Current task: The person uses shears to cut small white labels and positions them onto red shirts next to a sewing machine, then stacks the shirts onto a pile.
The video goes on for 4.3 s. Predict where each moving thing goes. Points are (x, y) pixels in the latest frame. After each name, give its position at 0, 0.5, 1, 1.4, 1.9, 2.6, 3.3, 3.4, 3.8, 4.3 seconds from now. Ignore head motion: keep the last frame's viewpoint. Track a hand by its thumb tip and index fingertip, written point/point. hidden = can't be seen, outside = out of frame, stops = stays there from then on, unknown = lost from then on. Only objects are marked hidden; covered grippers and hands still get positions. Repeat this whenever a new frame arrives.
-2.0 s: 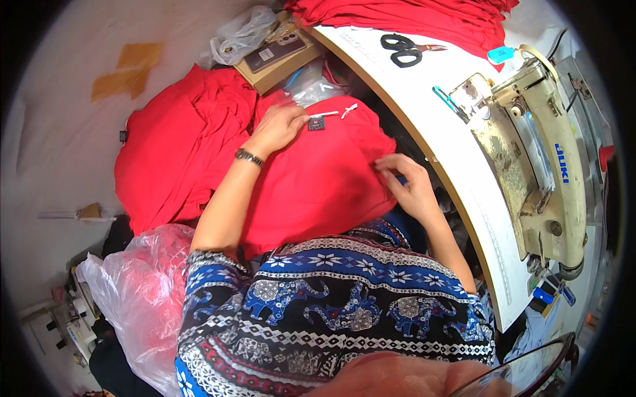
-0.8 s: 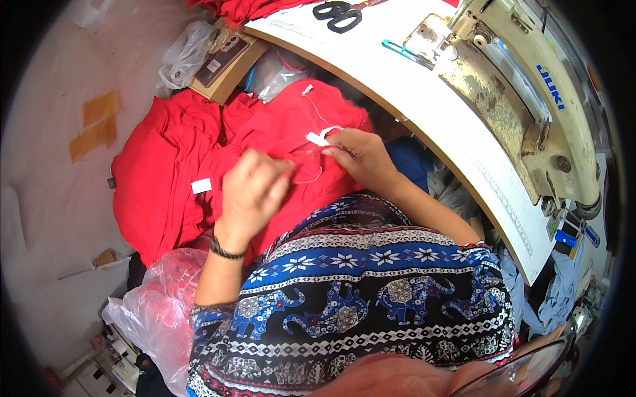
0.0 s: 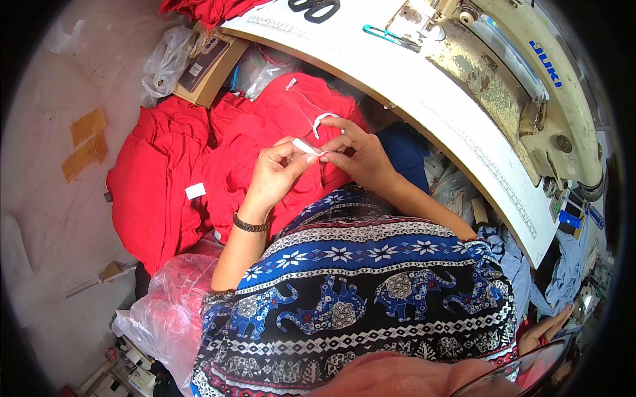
left hand: (310, 158)/(313, 155) (321, 176)/(323, 172) (309, 157)/(312, 149) (307, 163)/(307, 156) (305, 160)/(292, 160) (284, 144)/(256, 134) (312, 139)/(291, 127) (312, 138)/(291, 125) (312, 140)/(310, 130) (303, 123)/(306, 118)
right hand: (327, 159)/(324, 130) (330, 113)/(323, 106) (320, 147)/(313, 140) (321, 154)/(313, 147) (323, 157)/(314, 151) (357, 153)/(355, 145) (309, 157)/(303, 130) (312, 156)/(307, 133) (322, 146)/(321, 140) (324, 138)/(324, 139)

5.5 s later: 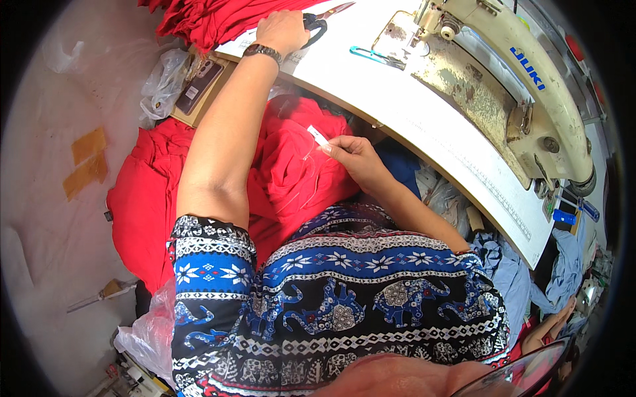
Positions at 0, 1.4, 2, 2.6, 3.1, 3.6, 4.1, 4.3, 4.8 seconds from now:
black-handled shears: (316, 21) (280, 189) (312, 23) stops
red shirt with white neck tape: (298, 174) (286, 179) (296, 181) (197, 111) (282, 236) (274, 186) stops
red shirt with white neck tape: (149, 203) (149, 203) (149, 203) (149, 203) (149, 203) (149, 203) (144, 218) (149, 213) (130, 242)
left hand: (307, 33)/(295, 21) (263, 212)/(264, 195) (328, 82)/(312, 53) (85, 183)/(79, 166) (169, 338)/(172, 315) (217, 230)/(219, 212) (150, 185)/(147, 180) (155, 188)/(152, 185) (166, 187)/(170, 181)
right hand: (325, 149)/(319, 152) (320, 157)/(314, 162) (337, 144)/(329, 139) outside (455, 82)/(461, 55) (352, 152)/(353, 140) (379, 160)/(374, 156) (365, 156)/(360, 150) (350, 140)/(331, 143)

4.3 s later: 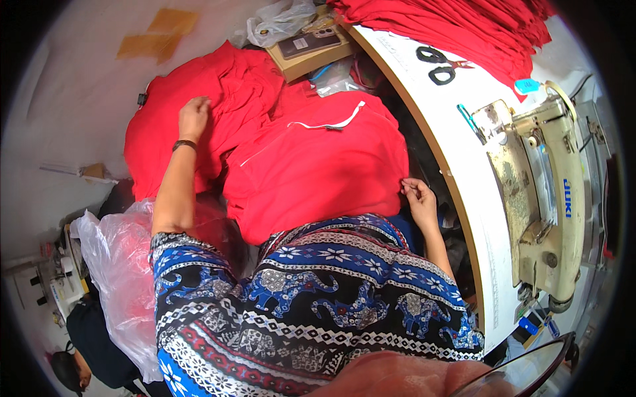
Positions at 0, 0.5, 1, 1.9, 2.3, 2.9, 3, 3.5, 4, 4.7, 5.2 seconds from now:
red shirt with white neck tape: (199, 117) (292, 112) (355, 167) (354, 161) (354, 167) (383, 160) (381, 161) (384, 161) (378, 157) (394, 155) (401, 158)
left hand: (205, 102)/(202, 97) (260, 101)/(263, 100) (345, 119)/(345, 104) (312, 190)/(323, 164) (340, 182)/(340, 170) (355, 178)/(355, 173) (359, 177)/(361, 172) (365, 179)/(369, 176) (360, 193)/(364, 192) (361, 181)/(366, 172) (361, 181)/(361, 174)
right hand: (407, 189)/(405, 183) (416, 170)/(396, 162) (412, 183)/(422, 171) (406, 160)/(400, 138) (382, 181)/(383, 169) (378, 179)/(377, 178) (375, 180)/(373, 180) (375, 184)/(377, 179) (385, 163)/(388, 161) (373, 180)/(373, 174) (372, 183)/(370, 179)

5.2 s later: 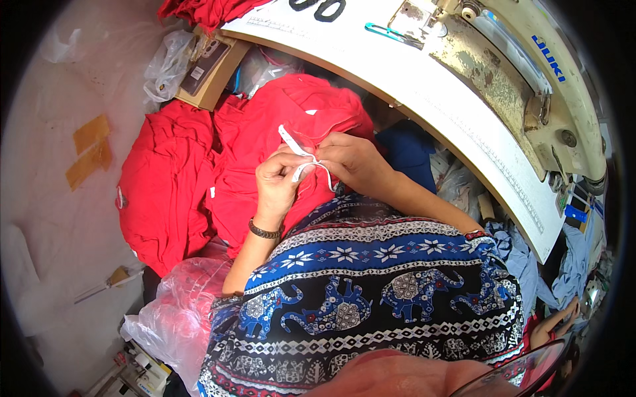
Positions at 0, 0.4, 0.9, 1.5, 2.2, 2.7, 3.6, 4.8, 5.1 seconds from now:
black-handled shears: (322, 5) (322, 5) (322, 5) (322, 5) (322, 5) (322, 5) (322, 5) (268, 42) (261, 167)
red shirt with white neck tape: (276, 159) (277, 161) (288, 164) (280, 159) (278, 164) (278, 165) (284, 156) (290, 162) (289, 164)
left hand: (313, 167)/(308, 160) (306, 160)/(292, 160) (283, 150)/(265, 152) (321, 142)/(303, 135) (315, 142)/(298, 130) (319, 134)/(307, 121) (323, 129)/(311, 111) (254, 61)/(247, 51) (248, 197)/(244, 187)
right hand: (322, 164)/(320, 160) (321, 164)/(316, 156) (328, 169)/(330, 154) (322, 173)/(313, 124) (326, 149)/(321, 136) (331, 141)/(330, 139) (331, 138)/(328, 142) (345, 128)/(334, 129) (338, 132)/(329, 133)

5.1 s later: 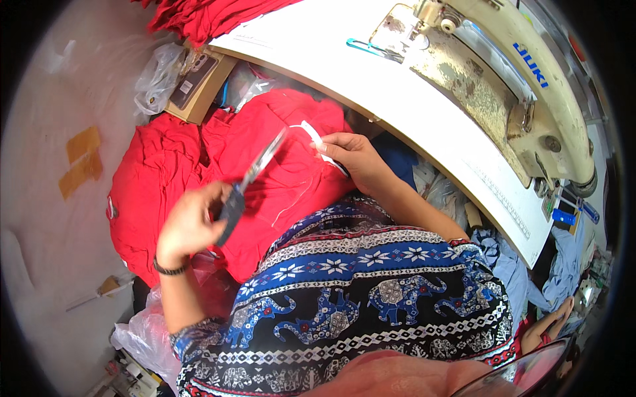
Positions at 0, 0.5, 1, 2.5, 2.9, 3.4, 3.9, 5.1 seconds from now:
black-handled shears: (245, 183) (284, 192) (281, 192) hidden (331, 22) stops
red shirt with white neck tape: (273, 179) (269, 175) (268, 175) (156, 156) (270, 212) (273, 182) (273, 182) hidden
red shirt with white neck tape: (154, 184) (154, 184) (154, 184) (154, 184) (154, 184) (154, 184) (131, 226) (243, 200)
left hand: (233, 211)/(229, 201) (269, 221)/(268, 202) (266, 218)/(266, 203) (45, 306)/(30, 301) (183, 294)/(183, 281) (174, 193)/(170, 185) (151, 195)/(151, 195) (233, 142)/(230, 134)
right hand: (320, 148)/(312, 148) (323, 154)/(319, 157) (320, 159)/(316, 165) unknown

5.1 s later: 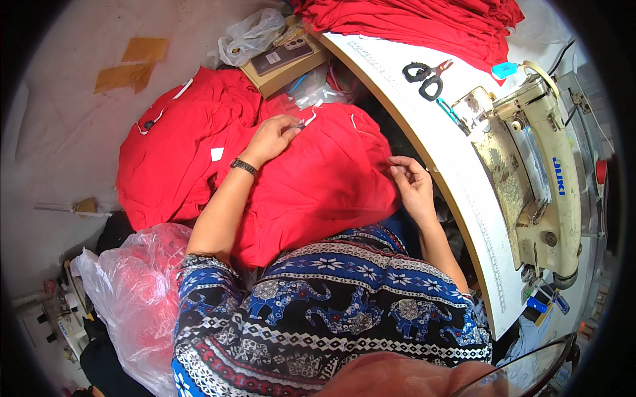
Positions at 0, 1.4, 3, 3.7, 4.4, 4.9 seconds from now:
red shirt with white neck tape: (318, 184) (361, 182) (380, 175) (386, 185) (386, 176) (370, 174)
left hand: (297, 130)/(297, 121) (349, 193)/(347, 180) (351, 185)/(357, 178) (349, 194)/(351, 186) (349, 186)/(352, 179) (352, 187)/(354, 183)
right hand: (392, 171)/(390, 162) (371, 194)/(371, 185) (365, 181)/(364, 175) stops

